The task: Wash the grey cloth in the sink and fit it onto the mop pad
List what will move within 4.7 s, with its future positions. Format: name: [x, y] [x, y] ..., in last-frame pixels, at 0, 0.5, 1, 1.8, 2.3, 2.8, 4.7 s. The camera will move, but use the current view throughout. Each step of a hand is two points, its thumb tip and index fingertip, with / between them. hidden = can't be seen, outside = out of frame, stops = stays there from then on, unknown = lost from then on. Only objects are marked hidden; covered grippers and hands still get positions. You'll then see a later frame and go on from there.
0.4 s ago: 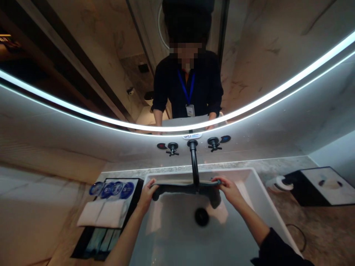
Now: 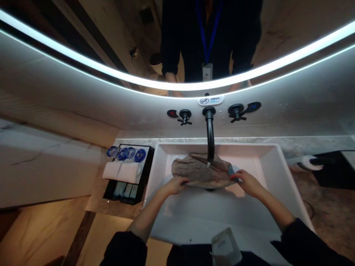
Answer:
grey and blue cloth: [202, 171] [198, 177] [198, 177] [212, 177] [208, 176] [204, 171] [196, 165]
left hand: [186, 188]/[190, 184] [189, 244]/[188, 235] [204, 212]/[204, 210] [219, 160]/[220, 161] [211, 202]/[214, 202] [210, 183]/[212, 185] [189, 165]/[189, 159]
right hand: [238, 180]/[229, 178] [211, 172]/[207, 171] unknown

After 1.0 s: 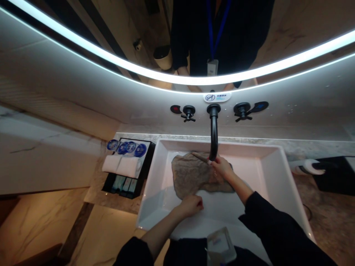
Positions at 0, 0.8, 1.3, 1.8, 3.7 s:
grey and blue cloth: [199, 174] [213, 176] [208, 174] [206, 169] [198, 162]
left hand: [202, 209]/[203, 207] [220, 159]/[222, 160] [210, 200]/[213, 200] [210, 181]/[212, 183] [192, 161]/[191, 156]

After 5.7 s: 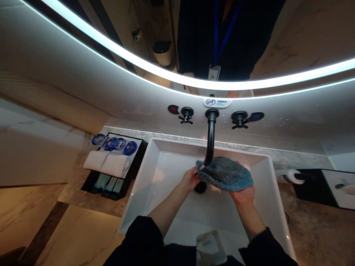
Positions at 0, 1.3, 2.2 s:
grey and blue cloth: [225, 174] [188, 173] [196, 166]
left hand: [199, 167]/[201, 168] [184, 172]/[185, 167] [181, 164]/[180, 167]

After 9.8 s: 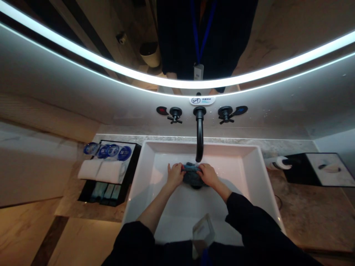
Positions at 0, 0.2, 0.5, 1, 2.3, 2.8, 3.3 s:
grey and blue cloth: [192, 175] [194, 174] [193, 171] [189, 171] [188, 171] [187, 162] [220, 163]
left hand: [184, 173]/[185, 171] [184, 169]/[184, 167] [190, 173]/[191, 168] [191, 167]/[192, 160] [196, 177]/[197, 170] [193, 164]/[194, 161] unknown
right hand: [197, 173]/[197, 171] [197, 166]/[197, 167] [193, 158]/[192, 162] [197, 175]/[197, 170] [195, 178]/[192, 175] unknown

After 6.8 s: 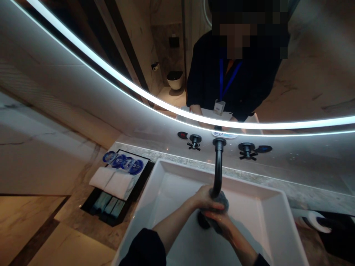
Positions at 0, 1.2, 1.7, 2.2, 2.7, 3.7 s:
grey and blue cloth: [219, 206] [222, 199] [179, 196] [166, 200] [158, 212] [158, 202]
left hand: [223, 210]/[221, 195] [225, 202]/[224, 191] [184, 195]/[182, 187] [169, 199]/[167, 190] [161, 212]/[158, 202] [159, 202]/[156, 194]
right hand: [205, 211]/[205, 208] [209, 208]/[209, 197] [199, 196]/[195, 190] [203, 191]/[202, 193] [195, 183]/[194, 188] [214, 188]/[212, 188]

